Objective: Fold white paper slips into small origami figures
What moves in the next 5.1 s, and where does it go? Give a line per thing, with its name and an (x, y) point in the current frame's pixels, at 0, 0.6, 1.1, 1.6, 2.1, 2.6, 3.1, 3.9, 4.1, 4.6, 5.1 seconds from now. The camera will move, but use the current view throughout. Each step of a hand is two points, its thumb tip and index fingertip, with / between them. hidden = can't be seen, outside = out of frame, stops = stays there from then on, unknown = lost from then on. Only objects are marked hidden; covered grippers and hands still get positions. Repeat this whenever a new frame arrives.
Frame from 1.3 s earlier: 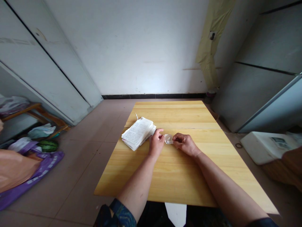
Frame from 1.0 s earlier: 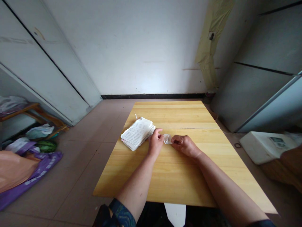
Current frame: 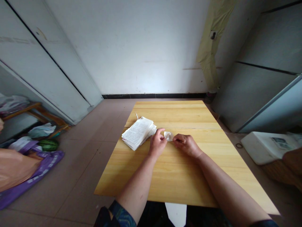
small folded white origami figure: (168, 136) (168, 136) (168, 135) (169, 137) (171, 138) (172, 140) (172, 140) (170, 140) (170, 139) (170, 139) (173, 142)
left hand: (164, 139)/(165, 131) (163, 140)/(164, 131) (165, 138)/(167, 133) (166, 137)/(169, 137) (168, 139)/(171, 138) (169, 138)/(171, 138) (169, 140)/(170, 136) (168, 137)/(167, 131) (169, 137)/(167, 131) (168, 138)/(166, 130) (168, 142)/(169, 131)
right hand: (175, 142)/(174, 143) (172, 142)/(172, 144) (173, 141)/(173, 143) (173, 139)/(173, 139) (174, 139)/(172, 137) (174, 139)/(174, 140) (173, 139)/(174, 140) (173, 139)/(174, 140) (173, 139)/(173, 140) (173, 139)/(174, 140) (175, 138)/(174, 137)

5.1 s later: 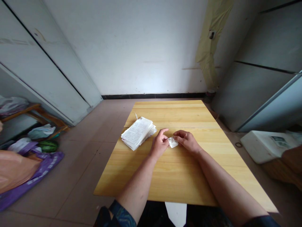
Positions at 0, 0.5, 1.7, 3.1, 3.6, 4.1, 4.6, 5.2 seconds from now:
small folded white origami figure: (173, 142) (173, 140) (172, 140) (172, 142) (189, 129) (200, 120) stops
left hand: (167, 141)/(168, 130) (169, 141)/(168, 131) (166, 139)/(165, 130) (169, 139)/(166, 129) (166, 137)/(163, 129) (166, 138)/(164, 129) (165, 139)/(164, 129) (152, 136)/(152, 132)

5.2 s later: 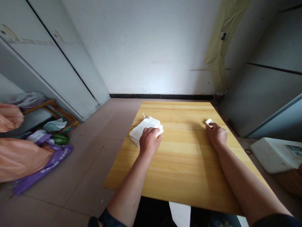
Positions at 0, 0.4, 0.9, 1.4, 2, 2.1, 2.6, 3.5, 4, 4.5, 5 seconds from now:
white printed paper slip: (145, 127) (145, 129) (149, 128) (173, 145) (177, 143) (176, 144) (178, 144) (176, 142) stops
left hand: (160, 136)/(160, 132) (147, 137)/(147, 133) (141, 132)/(146, 131) (163, 145)/(170, 146) (174, 156)/(177, 154) (173, 153)/(175, 155) (170, 146)/(171, 148) (169, 146)/(171, 143) stops
right hand: (207, 126)/(208, 125) (191, 129)/(189, 130) (181, 135)/(178, 132) (183, 151)/(181, 150) (179, 156)/(180, 158) (180, 157)/(178, 155) (186, 146)/(185, 146) (184, 140)/(183, 141) stops

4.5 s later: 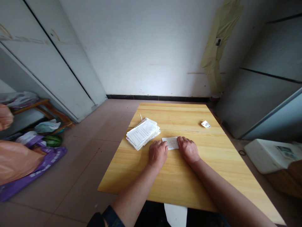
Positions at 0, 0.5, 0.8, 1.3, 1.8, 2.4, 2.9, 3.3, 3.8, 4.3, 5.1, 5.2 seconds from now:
left hand: (166, 146)/(166, 144) (166, 146)/(166, 143) (166, 146)/(166, 144) (165, 146)/(166, 143) (165, 147)/(166, 143) (164, 148)/(166, 144) (162, 148)/(165, 143) (176, 156)/(178, 148) (168, 159)/(166, 148) (167, 154)/(167, 147) (170, 148)/(171, 142) (169, 147)/(171, 142)
right hand: (180, 142)/(179, 142) (179, 142)/(179, 143) (180, 142)/(179, 142) (180, 142)/(179, 143) (180, 144)/(177, 141) (175, 152)/(175, 154) (183, 151)/(183, 155) (183, 151)/(184, 156) (183, 151)/(184, 155) (178, 150)/(175, 141) (176, 147)/(174, 142) (176, 147)/(174, 142)

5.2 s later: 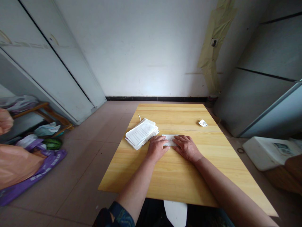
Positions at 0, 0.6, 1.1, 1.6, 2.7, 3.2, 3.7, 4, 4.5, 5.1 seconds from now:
left hand: (167, 146)/(169, 141) (167, 146)/(169, 142) (169, 147)/(169, 141) (167, 145)/(169, 147) (167, 144)/(166, 146) (166, 145)/(170, 144) (167, 145)/(170, 145) (167, 145)/(169, 145) (167, 145)/(169, 146) (166, 145)/(168, 148)
right hand: (174, 146)/(172, 141) (175, 148)/(174, 143) (174, 148)/(176, 149) (172, 151)/(170, 146) (178, 140)/(177, 144) (177, 140)/(178, 140) stops

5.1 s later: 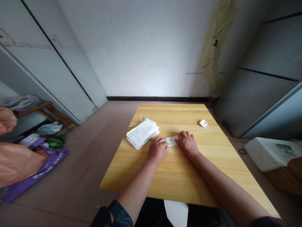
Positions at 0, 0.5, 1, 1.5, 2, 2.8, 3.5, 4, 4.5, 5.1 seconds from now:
right hand: (176, 140)/(178, 140) (176, 140)/(177, 140) (176, 140)/(178, 140) (176, 140)/(178, 139) (179, 138)/(179, 138) (172, 147)/(167, 146) (171, 148)/(167, 147) (171, 150)/(167, 149) (173, 150)/(168, 147) (182, 146)/(181, 149)

